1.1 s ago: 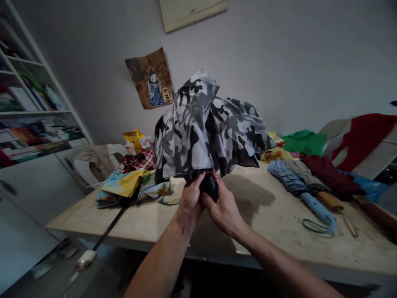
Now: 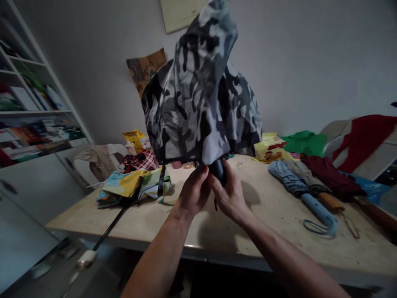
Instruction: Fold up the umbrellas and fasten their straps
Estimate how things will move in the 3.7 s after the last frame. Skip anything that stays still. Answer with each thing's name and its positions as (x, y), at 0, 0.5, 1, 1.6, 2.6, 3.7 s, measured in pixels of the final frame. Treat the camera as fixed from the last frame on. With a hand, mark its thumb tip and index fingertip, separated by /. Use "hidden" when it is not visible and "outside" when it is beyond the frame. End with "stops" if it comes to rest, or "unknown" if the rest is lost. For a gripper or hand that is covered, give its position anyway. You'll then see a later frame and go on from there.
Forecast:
grey camouflage umbrella: (200, 109) (194, 119) (192, 116) (192, 117) (199, 121) (218, 59)
left hand: (209, 165)/(214, 162) (212, 152)/(212, 152) (203, 145)/(205, 143) (204, 151)/(204, 145) (208, 162)/(210, 161) (210, 134)/(212, 135)
right hand: (209, 174)/(212, 169) (204, 176)/(205, 171) (201, 169)/(203, 163) (202, 173)/(204, 167) (203, 183)/(207, 165) (204, 154)/(206, 145)

